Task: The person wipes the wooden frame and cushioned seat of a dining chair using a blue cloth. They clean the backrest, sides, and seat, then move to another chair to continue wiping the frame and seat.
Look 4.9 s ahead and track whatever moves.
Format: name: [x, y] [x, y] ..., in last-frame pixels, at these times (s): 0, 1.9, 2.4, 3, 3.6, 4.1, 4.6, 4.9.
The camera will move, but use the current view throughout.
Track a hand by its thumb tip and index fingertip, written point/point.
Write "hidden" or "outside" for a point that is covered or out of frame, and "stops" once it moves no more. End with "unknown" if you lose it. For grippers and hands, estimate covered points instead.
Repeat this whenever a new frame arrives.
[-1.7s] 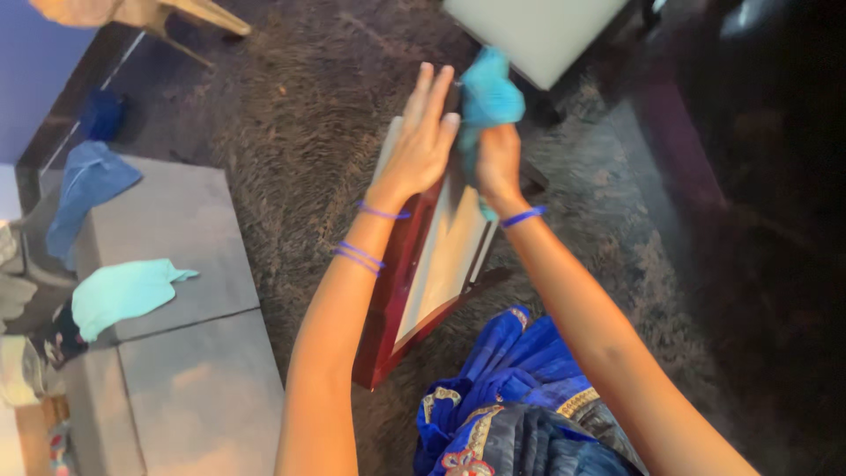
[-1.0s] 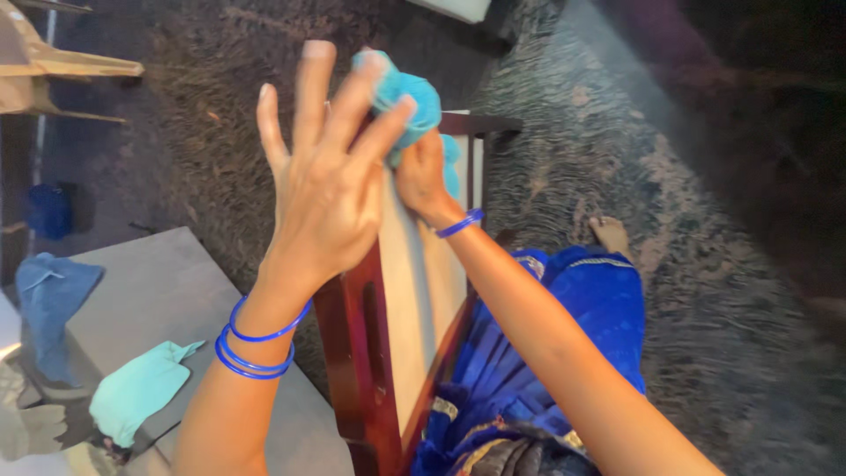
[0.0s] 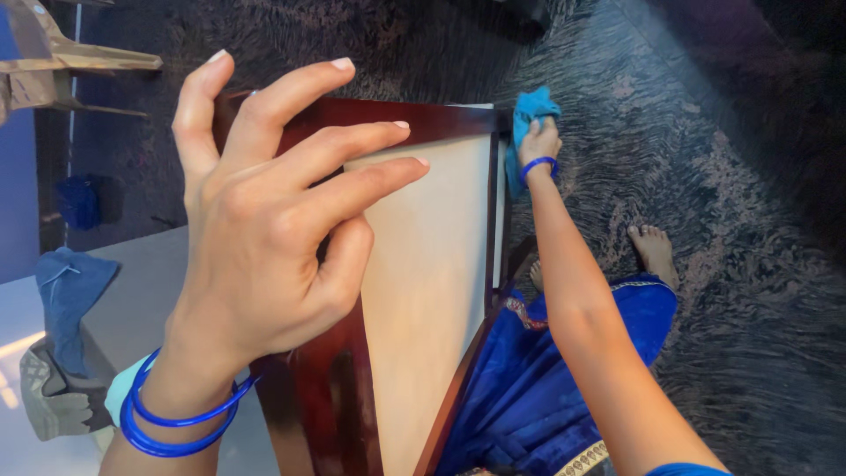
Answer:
blue cleaning cloth: [531, 116] [505, 294] [480, 351] outside [453, 425] [490, 291] [504, 270] [497, 268]
right hand: [531, 121]/[534, 115] [497, 306]/[500, 290] [469, 366]/[466, 348] outside [433, 431]/[435, 398] [492, 308]/[493, 292] [499, 284]/[500, 273] [489, 280]/[494, 265]

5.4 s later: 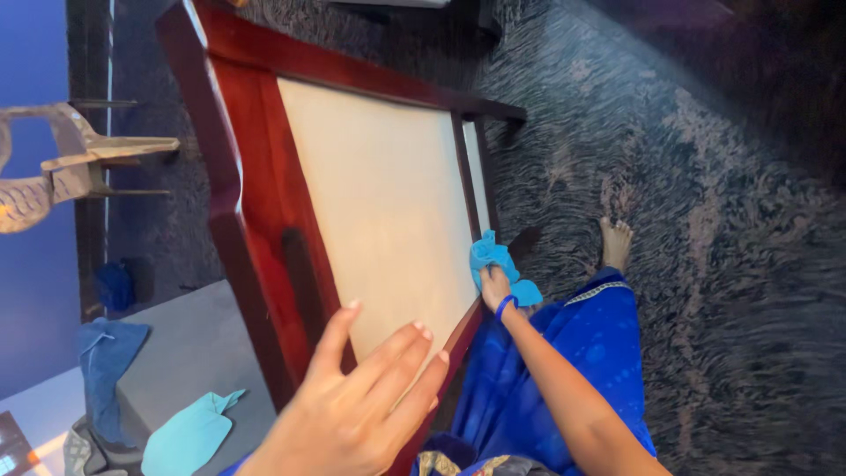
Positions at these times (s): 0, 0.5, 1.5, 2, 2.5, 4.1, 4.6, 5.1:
blue cleaning cloth: [494, 262] [482, 158] [483, 97] [500, 128] [502, 185] [509, 227] [514, 239] [512, 240]
left hand: [427, 402]/[432, 363] [405, 213]/[398, 171] [406, 261]/[401, 247] [411, 258]/[409, 239] [389, 242]/[396, 191] [384, 213]/[374, 196] [382, 204]/[369, 186] [391, 250]/[399, 239]
right hand: [480, 257]/[486, 249] [468, 155]/[472, 159] [490, 93]/[495, 100] [495, 140]/[497, 124] [494, 202]/[502, 190] [500, 245]/[508, 233] [500, 253]/[507, 243] [500, 257]/[508, 239]

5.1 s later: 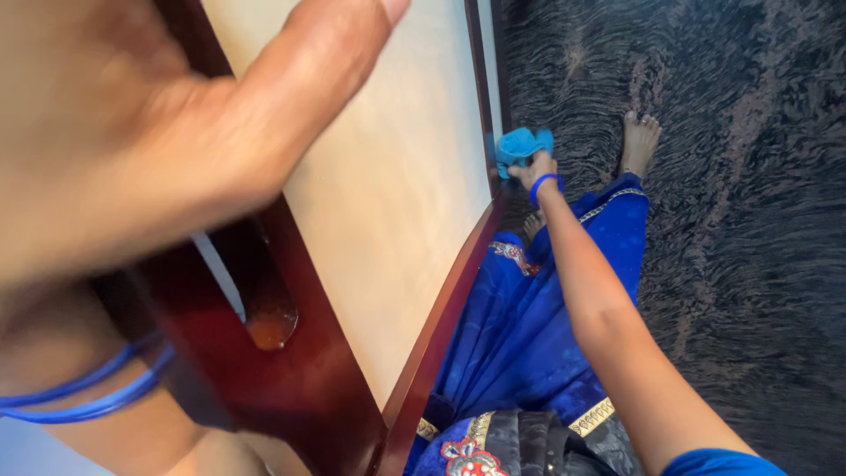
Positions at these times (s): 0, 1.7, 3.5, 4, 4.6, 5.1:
blue cleaning cloth: [522, 145] [534, 156] [541, 159] [537, 162] [525, 180] [475, 299]
right hand: [507, 167]/[517, 145] [521, 191]/[507, 172] [530, 168]/[523, 154] [518, 179]/[515, 165] [508, 181]/[507, 176] [461, 361]/[458, 323]

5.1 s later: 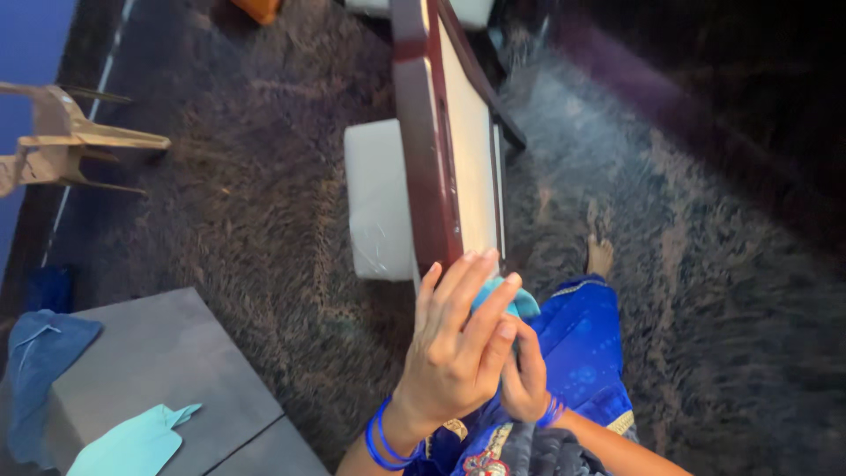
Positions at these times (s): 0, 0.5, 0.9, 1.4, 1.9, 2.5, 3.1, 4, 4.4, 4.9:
blue cleaning cloth: [513, 299] [474, 192] [477, 118] [541, 158] [471, 124] [382, 27] [469, 51] [409, 47] [414, 166] [429, 305]
left hand: [508, 325]/[509, 281] [456, 303]/[426, 225] [484, 293]/[436, 221] [473, 295]/[427, 223] [488, 298]/[446, 226] [498, 290]/[448, 224] [471, 260]/[438, 202] [422, 262]/[360, 210] [361, 278]/[380, 209] [370, 334]/[408, 272]
right hand: [502, 347]/[500, 317] [482, 218]/[455, 193] [481, 160]/[459, 150] [570, 163]/[530, 152] [491, 126]/[459, 121] [388, 48]/[379, 39] outside [383, 44]/[389, 33] [404, 179]/[408, 168] [424, 325]/[424, 314]

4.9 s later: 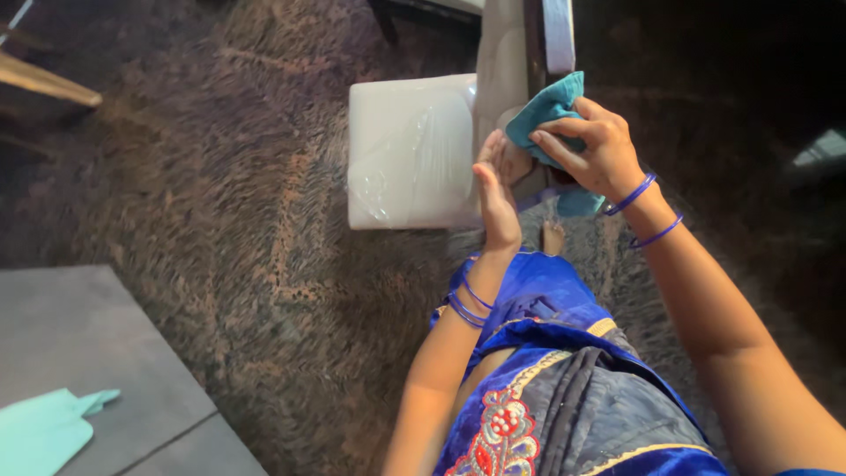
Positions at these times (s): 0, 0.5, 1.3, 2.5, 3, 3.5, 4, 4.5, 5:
blue cleaning cloth: [549, 122] [579, 195] [470, 182] [265, 207] [212, 62] outside outside outside outside
dining chair with cream seat and tufted back: [430, 8] [430, 8] [430, 8] [430, 8] [430, 8] [430, 8] [430, 8] outside outside
left hand: [473, 170]/[495, 135] [434, 187]/[459, 153] [398, 171]/[405, 150] [222, 171]/[230, 166] [152, 50]/[156, 38] outside outside outside outside
right hand: [539, 143]/[540, 133] [571, 213]/[570, 202] [467, 188]/[466, 185] [282, 182]/[281, 185] [226, 35]/[216, 34] outside [277, 4]/outside outside outside

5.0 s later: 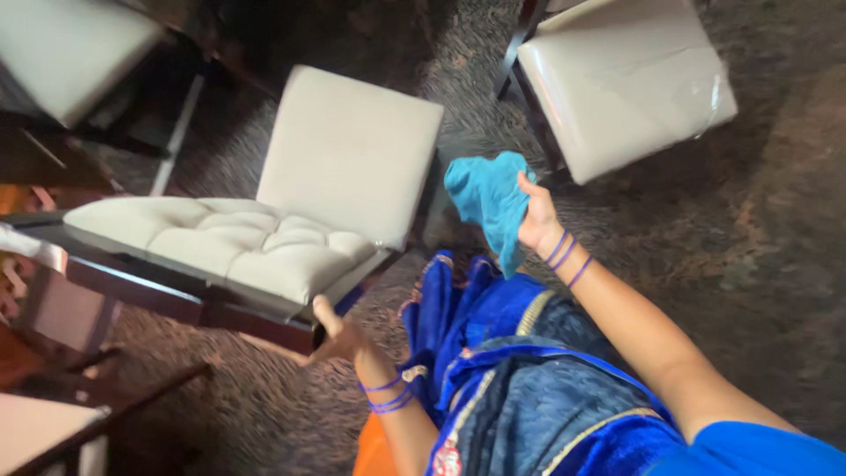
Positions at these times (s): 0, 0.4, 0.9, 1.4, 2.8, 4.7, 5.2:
blue cleaning cloth: [490, 198] [457, 222] [454, 204] [440, 193] [537, 316] [485, 251] [498, 228]
dining chair with plastic-covered cream seat: [628, 73] [628, 73] [628, 73] [628, 73] hidden [565, 179] hidden
dining chair with cream seat and tufted back: [304, 212] [250, 221] [227, 221] [229, 205] stops
left hand: [322, 305]/[269, 330] [189, 341]/[155, 363] [117, 335]/[75, 373] [437, 207]/[394, 180] [525, 289]/[534, 290] [466, 238]/[477, 236] [478, 217]/[490, 213]
right hand: [523, 172]/[494, 173] [484, 201]/[457, 200] [483, 188]/[458, 182] [466, 187]/[442, 182] [582, 417]/[578, 402] [561, 175]/[589, 170] unknown

